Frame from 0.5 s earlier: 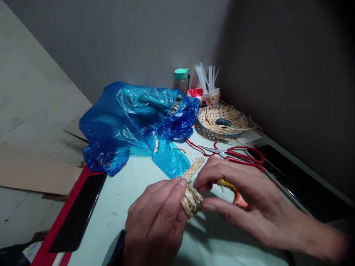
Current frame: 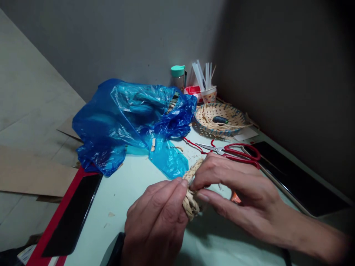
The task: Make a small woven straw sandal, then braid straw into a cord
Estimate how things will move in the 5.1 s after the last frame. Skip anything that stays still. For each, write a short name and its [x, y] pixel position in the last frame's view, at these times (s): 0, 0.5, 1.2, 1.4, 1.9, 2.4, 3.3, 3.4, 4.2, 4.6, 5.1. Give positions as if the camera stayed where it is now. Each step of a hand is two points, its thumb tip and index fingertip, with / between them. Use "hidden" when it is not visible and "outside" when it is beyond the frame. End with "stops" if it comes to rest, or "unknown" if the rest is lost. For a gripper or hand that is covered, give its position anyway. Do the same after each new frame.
small woven straw sandal: [190, 195] [195, 196] [186, 189] [186, 189] [189, 191] [203, 198] [197, 185] [192, 183] [198, 204] [210, 211] [204, 206]
left hand: [178, 200]/[188, 184] [179, 196]/[194, 183] [175, 192]/[182, 177] [176, 196]/[189, 183] [174, 192]/[189, 192] [187, 208]/[197, 199] [179, 200]/[190, 196] [167, 178]/[167, 176] [177, 173]/[173, 172] [185, 179]/[181, 177] [186, 183]/[181, 179]
right hand: [200, 195]/[194, 195] [200, 182]/[199, 188] [202, 183]/[197, 178] [202, 178]/[198, 173] [207, 173]/[199, 175] [209, 181]/[210, 187] [262, 158]/[248, 157] [266, 162]/[251, 159] [227, 161]/[215, 166] [201, 171]/[193, 174] [204, 177]/[198, 178]

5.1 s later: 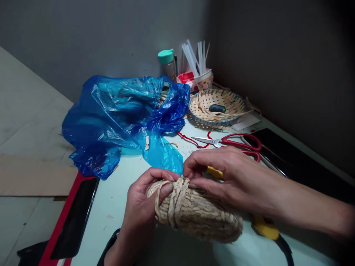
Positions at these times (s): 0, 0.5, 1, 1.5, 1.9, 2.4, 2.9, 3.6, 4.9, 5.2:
small woven straw sandal: [194, 211] [193, 209] [197, 208] [183, 202] [181, 196] [177, 200] [178, 202] [182, 207] [183, 192] [179, 191]
left hand: [175, 186]/[170, 182] [175, 184]/[171, 182] [175, 184]/[172, 181] [170, 189]/[173, 192] [172, 195]/[169, 199] [172, 192]/[177, 195] [170, 191]/[178, 182] [171, 197]/[176, 197] [177, 185]/[175, 166] [180, 186]/[179, 163]
right hand: [194, 179]/[188, 181] [192, 183]/[187, 187] [193, 170]/[184, 170] [190, 184]/[187, 187] [189, 183]/[185, 185] [189, 188]/[181, 190] [190, 193]/[185, 199] [188, 202]/[185, 202] [191, 178]/[192, 186] [194, 174]/[194, 185]

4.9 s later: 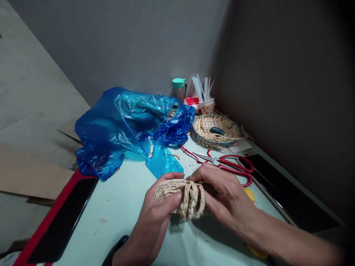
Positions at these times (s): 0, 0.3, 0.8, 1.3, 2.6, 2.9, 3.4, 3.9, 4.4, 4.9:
small woven straw sandal: [186, 197] [183, 196] [176, 204] [175, 223] [170, 201] [170, 200] [174, 201] [178, 201] [176, 199] [173, 196]
left hand: [182, 190]/[180, 174] [185, 190]/[184, 171] [180, 190]/[181, 174] [182, 204]/[184, 188] [184, 197]/[180, 182] [181, 192]/[180, 190] [186, 203]/[185, 191] [187, 200]/[187, 197] [184, 195]/[181, 196] [187, 194]/[180, 181]
right hand: [195, 185]/[195, 192] [197, 181]/[197, 191] [192, 191]/[184, 192] [193, 218]/[177, 198] [187, 210]/[181, 195] [190, 205]/[183, 189] [190, 196]/[182, 198] [195, 194]/[195, 203] [195, 192]/[188, 192] [198, 201]/[186, 199]

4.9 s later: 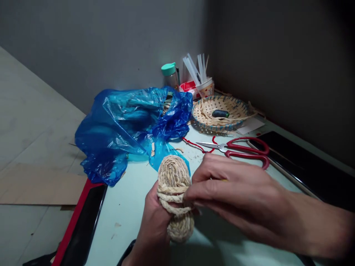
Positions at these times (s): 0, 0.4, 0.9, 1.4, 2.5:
left hand: [191, 193]/[183, 178] [187, 194]/[182, 178] [190, 193]/[183, 174] [193, 197]/[188, 178] [180, 196]/[181, 190]
right hand: [201, 203]/[188, 202] [194, 195]/[192, 204] [190, 203]/[176, 187] [189, 211]/[174, 192] [200, 152]/[188, 149]

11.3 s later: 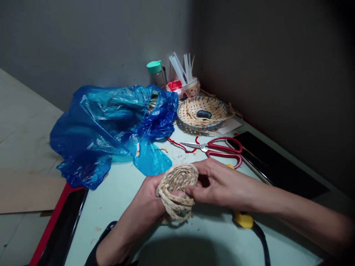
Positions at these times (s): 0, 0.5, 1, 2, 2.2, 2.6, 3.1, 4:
small woven straw sandal: [177, 192] [178, 180] [162, 167] [168, 182] [172, 181] [170, 178] [155, 159] [158, 164]
left hand: [191, 191]/[194, 184] [176, 184]/[185, 171] [162, 170]/[167, 162] [172, 185]/[172, 174] [177, 184]/[174, 171] [178, 179]/[171, 170] [152, 161]/[149, 147] [161, 172]/[156, 156]
right hand: [187, 194]/[196, 195] [195, 175]/[203, 188] [221, 135]/[225, 156] [205, 168]/[189, 161] [190, 187]/[185, 174] [241, 123]/[239, 137] [308, 86]/[298, 110] [188, 169]/[179, 168]

